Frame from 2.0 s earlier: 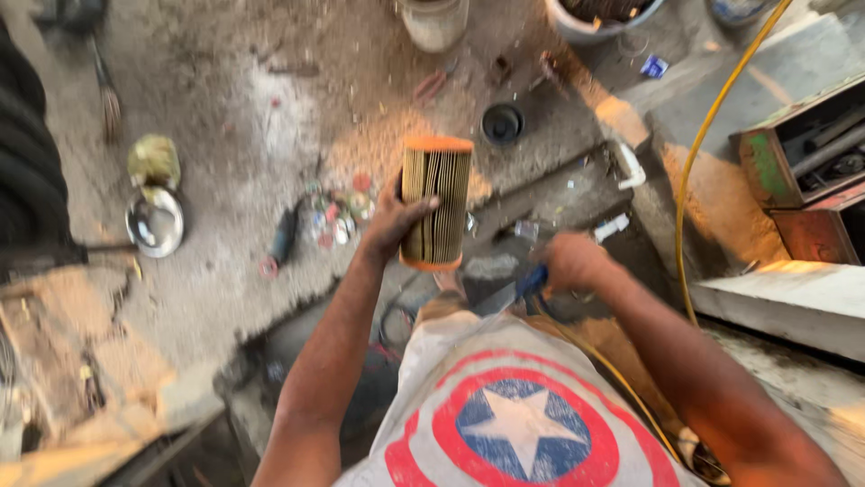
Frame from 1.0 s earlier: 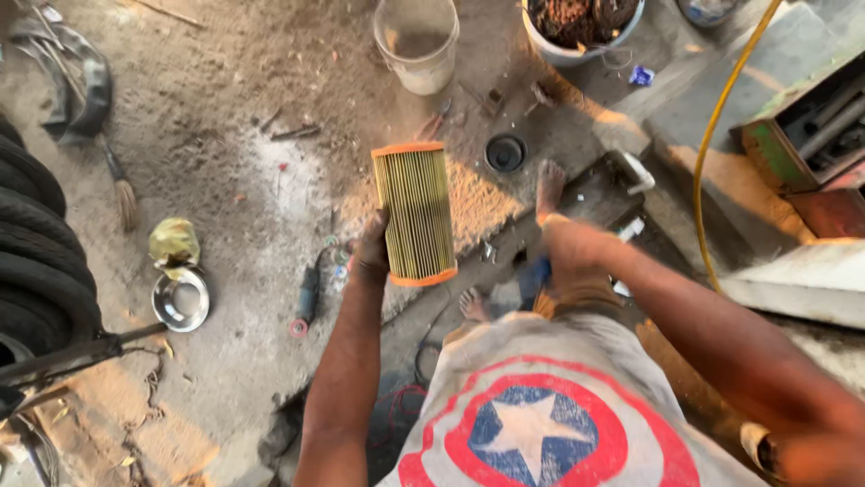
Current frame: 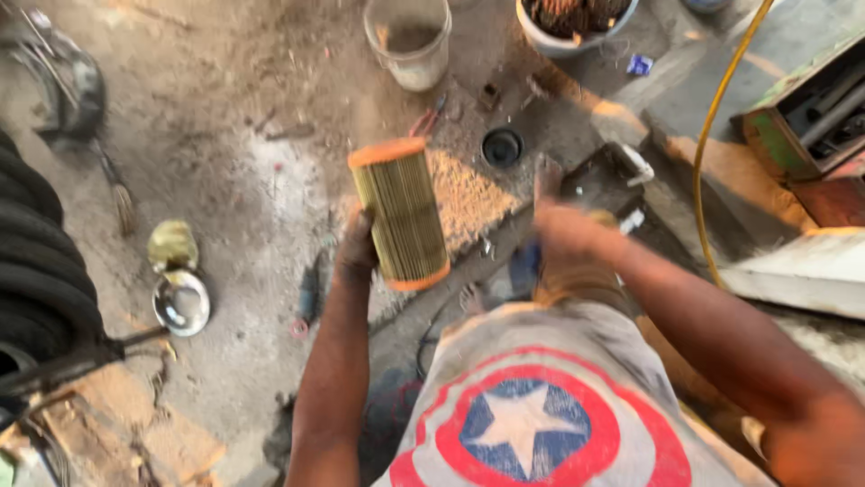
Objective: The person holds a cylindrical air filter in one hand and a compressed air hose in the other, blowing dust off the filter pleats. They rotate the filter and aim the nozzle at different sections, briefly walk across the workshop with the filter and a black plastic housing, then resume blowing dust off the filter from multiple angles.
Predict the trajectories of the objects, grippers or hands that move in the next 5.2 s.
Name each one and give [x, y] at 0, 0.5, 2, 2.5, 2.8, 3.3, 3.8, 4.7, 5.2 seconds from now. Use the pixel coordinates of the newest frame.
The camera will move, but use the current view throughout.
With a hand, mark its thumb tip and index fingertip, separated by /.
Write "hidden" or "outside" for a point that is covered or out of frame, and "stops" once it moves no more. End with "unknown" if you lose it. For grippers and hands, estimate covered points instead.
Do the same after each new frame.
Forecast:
yellow pleated air filter with orange ends: [400, 214] [404, 223] [401, 223] [405, 221] [404, 223] [396, 224] [410, 229] stops
blue air blow gun on yellow hose: [524, 266] [537, 193] [526, 202] [518, 244] [517, 271] [526, 207] [524, 230] [521, 247] [525, 279]
left hand: [364, 215]/[393, 188] [359, 213]/[401, 194] [354, 208]/[388, 199] [356, 209]/[391, 192] [352, 200]/[396, 196] [357, 216]/[390, 198] stops
right hand: [528, 191]/[533, 188] [535, 218]/[525, 203] [530, 235]/[509, 228] [518, 246]/[517, 239] [521, 257]/[525, 251] [524, 231]/[510, 233] [511, 219]/[520, 216] [514, 229]/[521, 224] [534, 245]/[522, 241]

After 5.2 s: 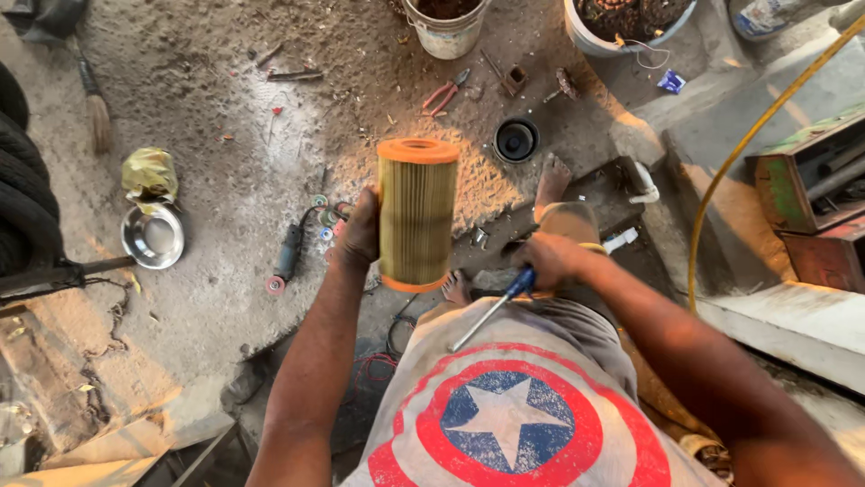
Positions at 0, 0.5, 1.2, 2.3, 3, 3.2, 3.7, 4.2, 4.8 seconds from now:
yellow pleated air filter with orange ends: [416, 214] [420, 218] [412, 222] [386, 220] [403, 224] [388, 213] [422, 211] [420, 202] [404, 206]
blue air blow gun on yellow hose: [520, 283] [524, 266] [522, 259] [518, 291] [511, 287] [513, 266] [521, 261] [507, 250] [488, 251]
left hand: [363, 185]/[410, 180] [377, 204]/[406, 181] [373, 207]/[410, 177] [331, 178]/[398, 164] [374, 169]/[416, 176] [354, 182]/[400, 163] [370, 171]/[380, 139] [402, 211]/[349, 148] [342, 204]/[351, 196]
right hand: [537, 251]/[524, 244] [524, 269]/[529, 260] [519, 268]/[522, 259] [528, 272]/[514, 268] [530, 273]/[514, 265] [519, 268]/[518, 261] [524, 241]/[525, 243] [497, 270]/[504, 266] [487, 262]/[502, 249]

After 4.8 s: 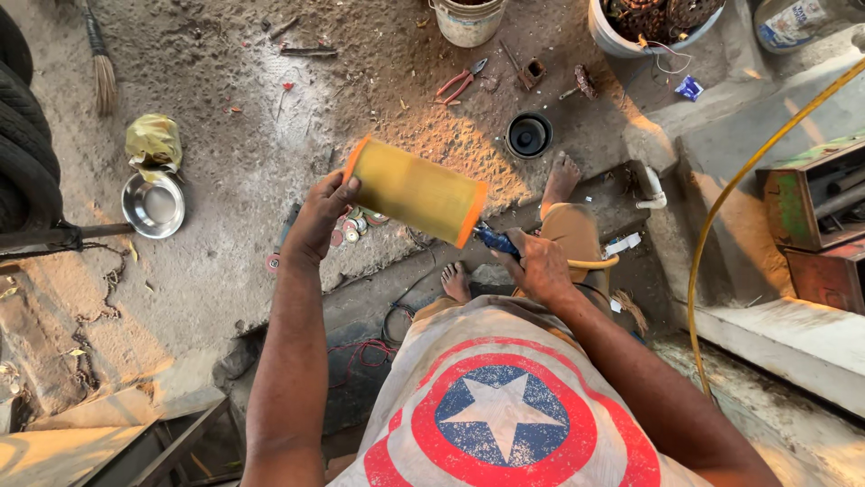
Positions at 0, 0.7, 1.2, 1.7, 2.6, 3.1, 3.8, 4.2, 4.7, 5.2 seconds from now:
yellow pleated air filter with orange ends: [416, 191] [429, 218] [413, 200] [408, 200] [389, 204] stops
blue air blow gun on yellow hose: [497, 242] [500, 253] [498, 253] [499, 257] [498, 261] stops
left hand: [354, 183]/[362, 176] [389, 195]/[387, 185] [374, 186]/[369, 177] [365, 184]/[362, 182] [346, 181]/[349, 180] [349, 185]/[349, 188] [346, 185]/[347, 188] [340, 180]/[344, 187] stops
right hand: [496, 254]/[511, 242] [506, 261]/[517, 256] [505, 266]/[516, 261] [501, 268]/[513, 258] [504, 272]/[505, 255] [508, 272]/[506, 255] [504, 274]/[503, 257] [506, 275]/[505, 256] [501, 273]/[505, 257] [498, 273]/[504, 258]

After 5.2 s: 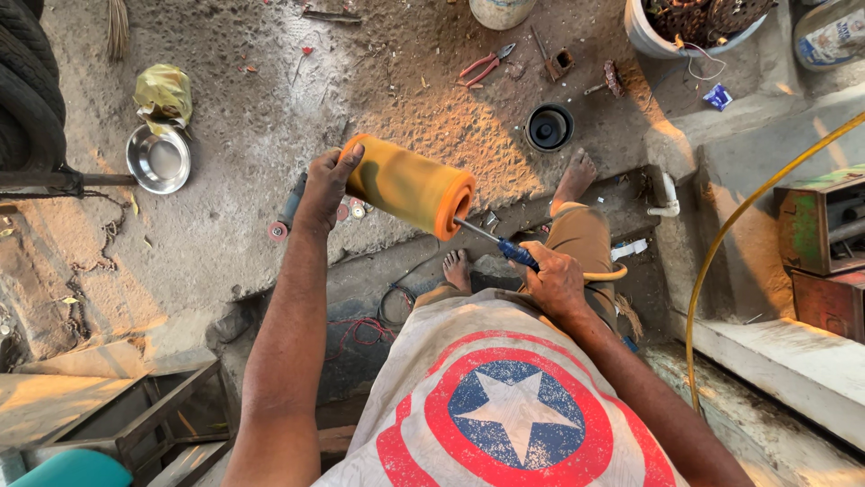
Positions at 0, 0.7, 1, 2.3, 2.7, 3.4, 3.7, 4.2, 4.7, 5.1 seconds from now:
yellow pleated air filter with orange ends: [409, 187] [454, 190] [454, 189] [446, 170] [350, 151] [500, 242] [485, 266] [476, 302] [514, 336] [506, 326]
blue air blow gun on yellow hose: [516, 253] [520, 243] [519, 244] [513, 232] [528, 249] [538, 288] [543, 305] [552, 371] [577, 399] [586, 398]
left hand: [359, 145]/[364, 160] [409, 172]/[409, 163] [417, 184]/[414, 164] [397, 153]/[389, 141] [360, 144]/[329, 120] [476, 263]/[479, 199] [436, 265]/[444, 210] [435, 255]/[446, 261] [479, 290]/[484, 297] [466, 282]/[475, 289]
right hand: [513, 262]/[520, 247] [512, 254]/[530, 251] [513, 253]/[529, 250] [508, 244]/[524, 233] [527, 261]/[533, 248] [511, 293]/[526, 289] [516, 317]/[518, 305] [546, 383]/[547, 356] [575, 411]/[575, 381] [580, 411]/[581, 380]

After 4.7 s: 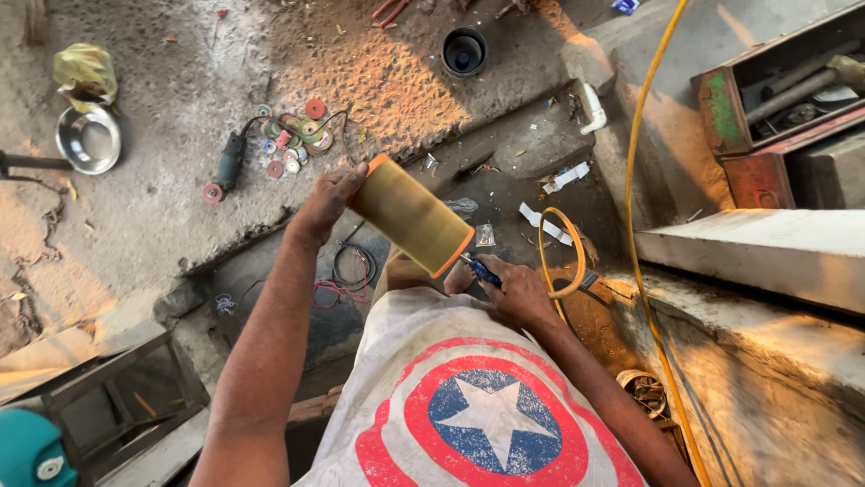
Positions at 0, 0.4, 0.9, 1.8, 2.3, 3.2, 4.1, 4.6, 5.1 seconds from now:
yellow pleated air filter with orange ends: [409, 215] [400, 206] [395, 175] [413, 168] [444, 189] [423, 177] [399, 173] [398, 173] [427, 189]
blue air blow gun on yellow hose: [482, 272] [492, 271] [483, 246] [496, 244] [496, 247] [505, 250] [496, 253] [493, 253] [483, 245]
left hand: [360, 165]/[375, 181] [344, 156]/[364, 172] [342, 104]/[365, 124] [365, 116]/[372, 134] [407, 155]/[408, 155] [389, 152]/[384, 148] [359, 137]/[358, 146] [355, 137]/[356, 148] [386, 147]/[386, 162]
right hand: [481, 283]/[479, 255] [487, 283]/[486, 255] [477, 258]/[475, 233] [488, 254]/[490, 227] [489, 258]/[493, 232] [497, 263]/[500, 236] [487, 266]/[490, 239] [483, 265]/[486, 240] [477, 257]/[485, 239]

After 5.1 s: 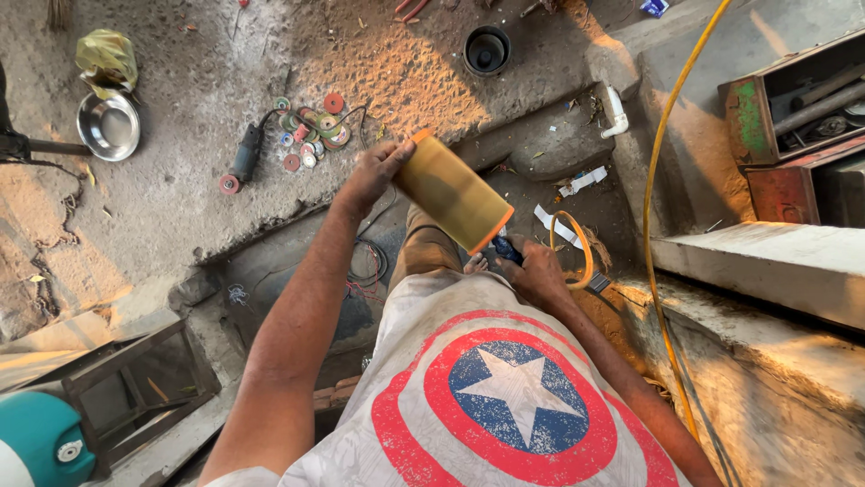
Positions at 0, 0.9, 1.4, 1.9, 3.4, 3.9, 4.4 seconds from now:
yellow pleated air filter with orange ends: [451, 191] [424, 185] [417, 182] [419, 184] [442, 164] [424, 96] [401, 81]
blue air blow gun on yellow hose: [506, 249] [510, 263] [516, 264] [513, 265] [515, 251] [510, 204] [501, 174]
left hand: [413, 147]/[411, 162] [390, 156]/[386, 156] [377, 150]/[376, 157] [378, 150]/[378, 156] [449, 164]/[430, 105] [400, 76]/[415, 47] [363, 64]/[391, 51]
right hand: [499, 261]/[507, 243] [500, 274]/[505, 252] [506, 276]/[511, 252] [506, 277]/[511, 252] [531, 223]/[534, 220] [519, 188]/[524, 184] [506, 165]/[508, 157]

